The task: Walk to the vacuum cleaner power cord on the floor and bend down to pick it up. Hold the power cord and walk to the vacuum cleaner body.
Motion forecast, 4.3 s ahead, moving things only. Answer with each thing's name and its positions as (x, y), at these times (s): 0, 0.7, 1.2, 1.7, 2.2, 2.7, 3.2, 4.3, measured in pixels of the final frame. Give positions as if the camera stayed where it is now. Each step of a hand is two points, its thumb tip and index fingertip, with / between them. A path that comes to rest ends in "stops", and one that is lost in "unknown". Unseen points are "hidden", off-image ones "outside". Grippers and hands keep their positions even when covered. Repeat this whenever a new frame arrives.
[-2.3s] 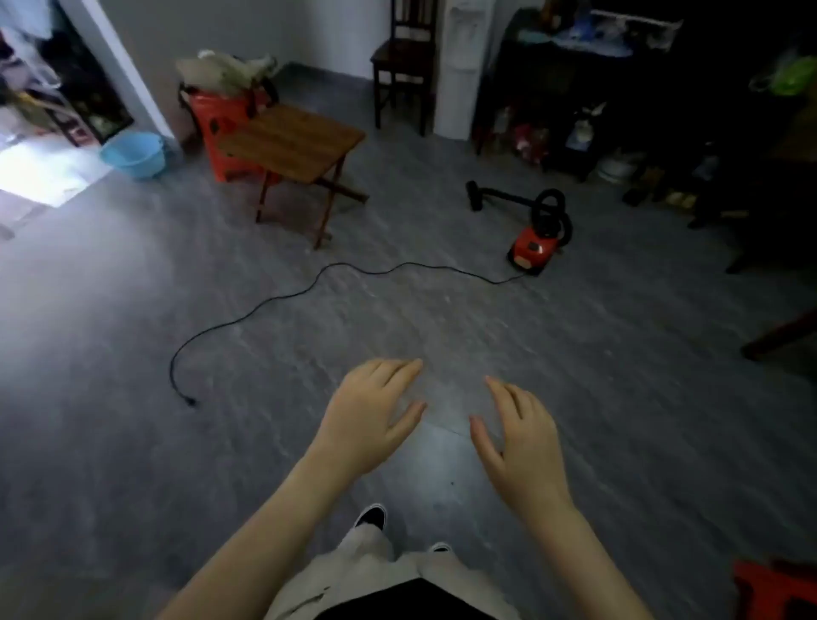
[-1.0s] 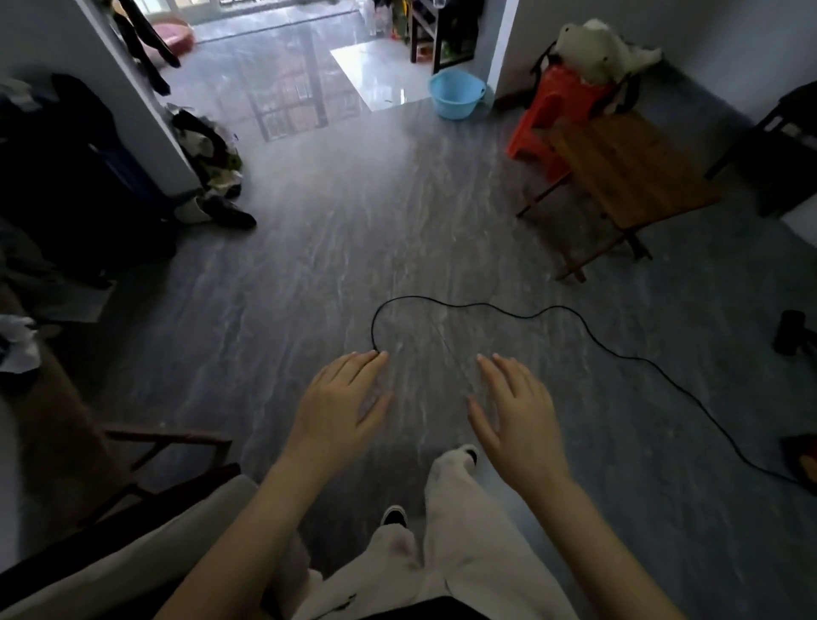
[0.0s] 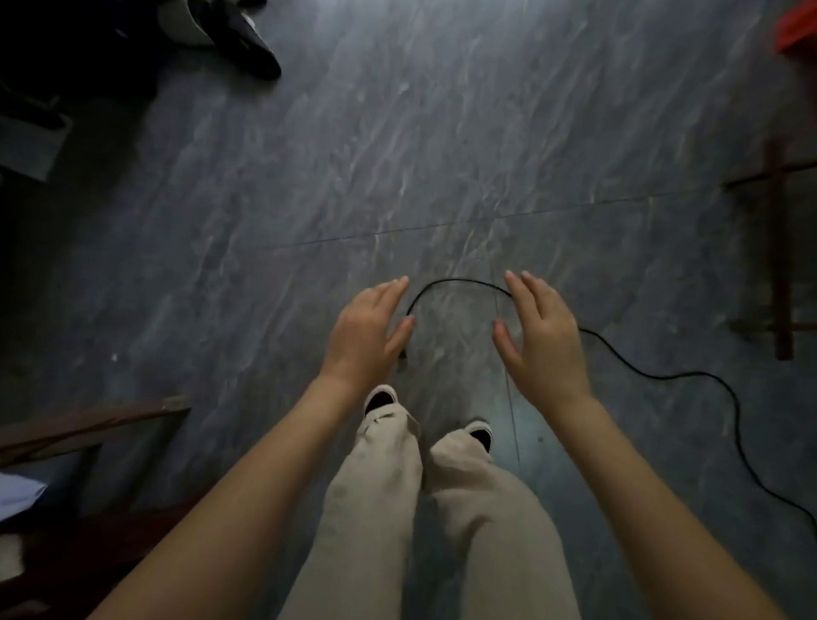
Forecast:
black vacuum power cord: (638, 372) (445, 283) (468, 292) outside hidden hidden hidden hidden
left hand: (409, 315)/(401, 282) (432, 296)/(430, 289) (450, 293)/(448, 291) unknown
right hand: (499, 318)/(514, 277) (456, 287)/(459, 278) (489, 302)/(490, 298) unknown

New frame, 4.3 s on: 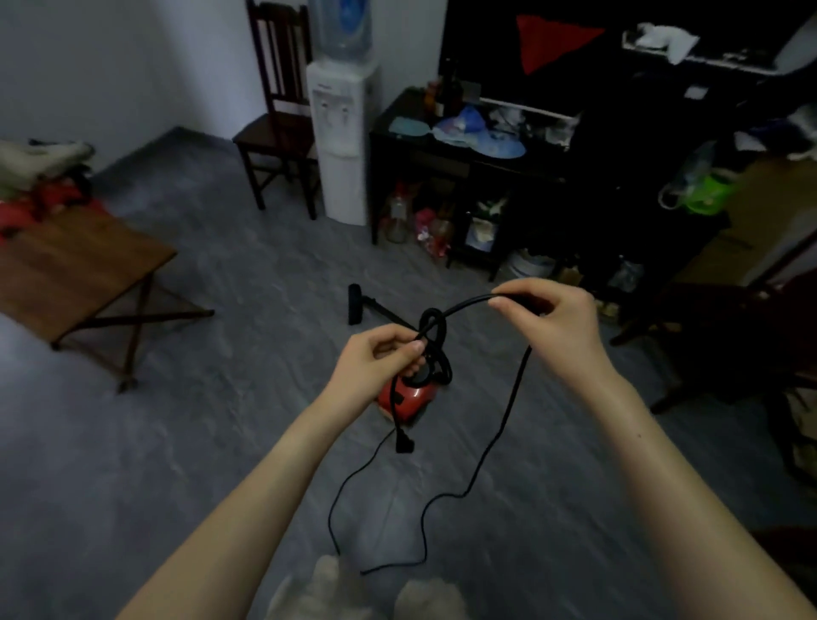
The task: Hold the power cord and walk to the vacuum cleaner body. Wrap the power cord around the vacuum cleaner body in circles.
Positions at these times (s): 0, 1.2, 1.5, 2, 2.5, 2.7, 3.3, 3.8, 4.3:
black vacuum power cord: (472, 302) (391, 348) (381, 377) (376, 382) (379, 391) (371, 400) (355, 394) (375, 401) (372, 406)
left hand: (420, 345)/(425, 347) (370, 368)/(383, 368) (364, 395)/(374, 396) (361, 397)/(369, 396) (367, 396)/(372, 390) (356, 396)/(363, 386) (364, 399)/(359, 385) (379, 406)/(379, 390) (377, 407)/(379, 392)
right hand: (493, 300)/(491, 292) (423, 373)/(424, 379) (408, 398)/(409, 404) (391, 402)/(391, 406) (390, 419)/(387, 421) (380, 429)/(378, 433) (389, 422)/(382, 421) (390, 423)/(386, 418) (394, 418)/(405, 417)

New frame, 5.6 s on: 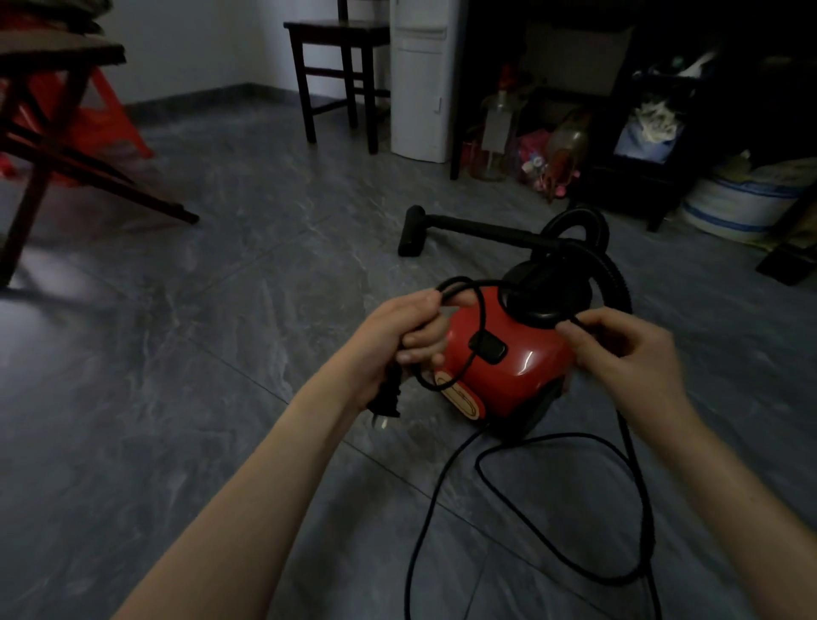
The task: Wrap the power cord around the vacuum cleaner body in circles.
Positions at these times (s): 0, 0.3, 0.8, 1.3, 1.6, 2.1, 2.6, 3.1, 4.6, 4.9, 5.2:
black vacuum power cord: (467, 285) (468, 307) (489, 321) (420, 255) (438, 237) (420, 255) (366, 303) (403, 277) (401, 357) (433, 362) (443, 379)
left hand: (444, 298)/(482, 307) (461, 316)/(501, 326) (491, 329)/(521, 344) (372, 267)/(399, 261) (405, 272)/(438, 269) (418, 278)/(451, 273) (345, 251)/(370, 232) (413, 283)/(438, 268) (423, 321)/(440, 323) (446, 315)/(484, 351) (470, 343)/(491, 365)
right hand: (557, 323)/(561, 326) (569, 315)/(552, 308) (550, 307)/(540, 312) (567, 351)/(556, 362) (549, 352)/(533, 358) (489, 385)/(490, 393) (529, 364)/(523, 350) (489, 385)/(469, 364) (539, 343)/(519, 339) (528, 341)/(512, 321) (509, 350)/(506, 331)

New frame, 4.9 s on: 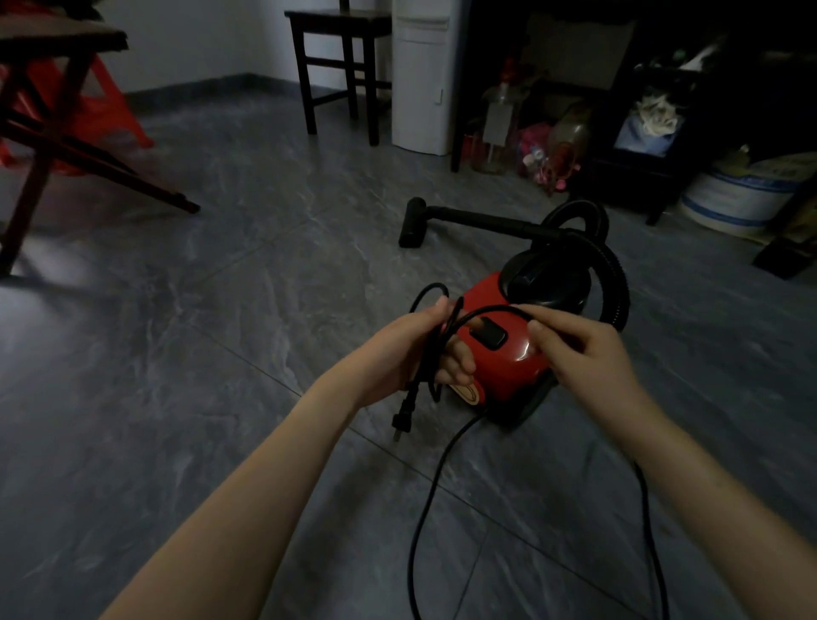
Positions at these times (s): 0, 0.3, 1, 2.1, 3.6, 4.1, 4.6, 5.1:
black vacuum power cord: (437, 343) (446, 360) (430, 305) (393, 285) (409, 282) (418, 316) (433, 330) (434, 339)
left hand: (451, 297)/(487, 332) (473, 324)/(494, 345) (419, 297)/(436, 318) (349, 256)/(352, 278) (404, 259)/(423, 294) (429, 277)/(438, 309) (444, 286)/(448, 318) (448, 294)/(457, 331)
right hand: (529, 323)/(514, 303) (510, 332)/(508, 313) (547, 325)/(529, 320) (504, 384)/(499, 386) (483, 378)/(458, 355) (482, 366)/(500, 351) (481, 348)/(494, 331) (515, 326)/(513, 321)

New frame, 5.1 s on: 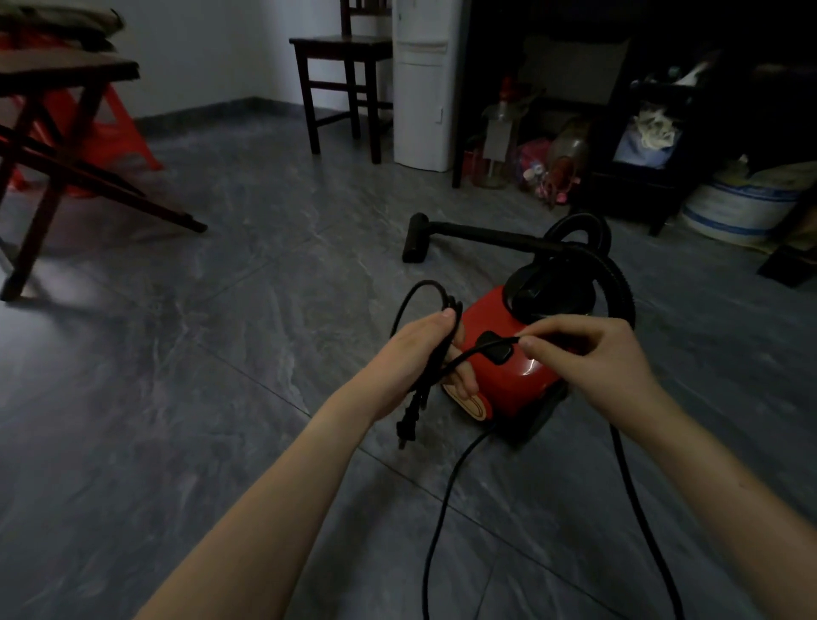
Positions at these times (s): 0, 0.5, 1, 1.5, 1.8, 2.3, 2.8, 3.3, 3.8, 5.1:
black vacuum power cord: (440, 355) (475, 360) (413, 288) (455, 274) (408, 293) (406, 315) (403, 315) (434, 311) (473, 330) (450, 329)
left hand: (453, 309)/(463, 347) (483, 330)/(505, 374) (409, 285)/(411, 309) (399, 258)/(400, 295) (368, 255)/(375, 289) (414, 279)/(413, 313) (411, 277)/(414, 311) (463, 326)/(460, 331) (492, 343)/(496, 359) (442, 325)/(434, 344)
right hand: (521, 341)/(519, 336) (500, 348)/(516, 343) (580, 340)/(567, 358) (517, 346)/(509, 386) (540, 396)/(532, 407) (508, 407)/(504, 414) (505, 405)/(500, 414) (482, 422)/(473, 420) (505, 352)/(529, 351) (545, 387)/(551, 411)

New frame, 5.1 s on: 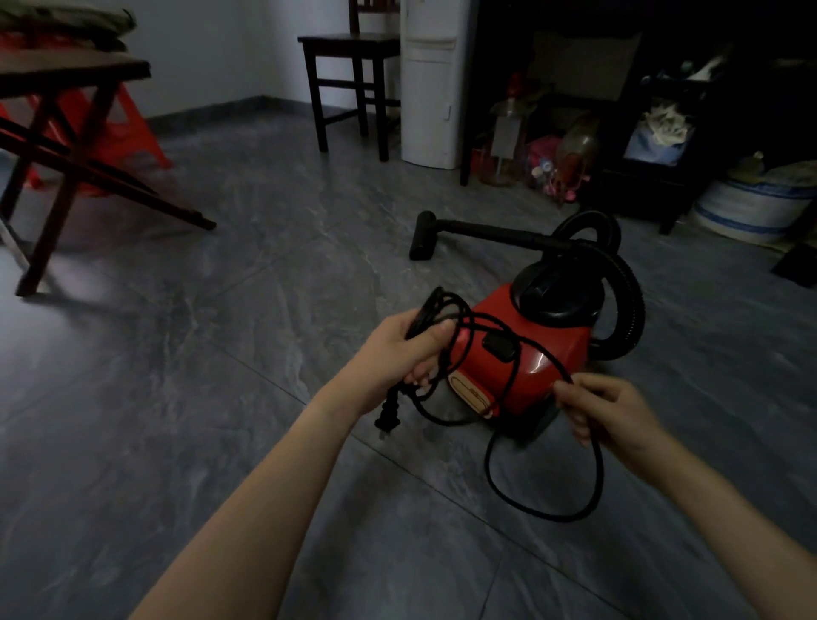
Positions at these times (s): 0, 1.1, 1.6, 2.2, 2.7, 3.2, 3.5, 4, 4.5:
black vacuum power cord: (457, 326) (443, 321) (451, 327) (397, 298) (387, 301) (406, 303) (439, 312) (454, 336) (429, 323)
left hand: (449, 322)/(441, 341) (475, 329)/(479, 337) (472, 330)/(474, 338) (415, 289)/(416, 308) (411, 289)/(410, 304) (439, 309)/(434, 306) (462, 328)/(468, 319) (479, 347)/(487, 325) (458, 332)/(459, 327)
right hand: (552, 385)/(558, 410) (490, 412)/(485, 417) (483, 399)/(486, 406) (501, 414)/(488, 407) (556, 401)/(534, 406) (538, 390)/(539, 391) (495, 407)/(479, 394) (505, 390)/(522, 388) (507, 404)/(500, 411)

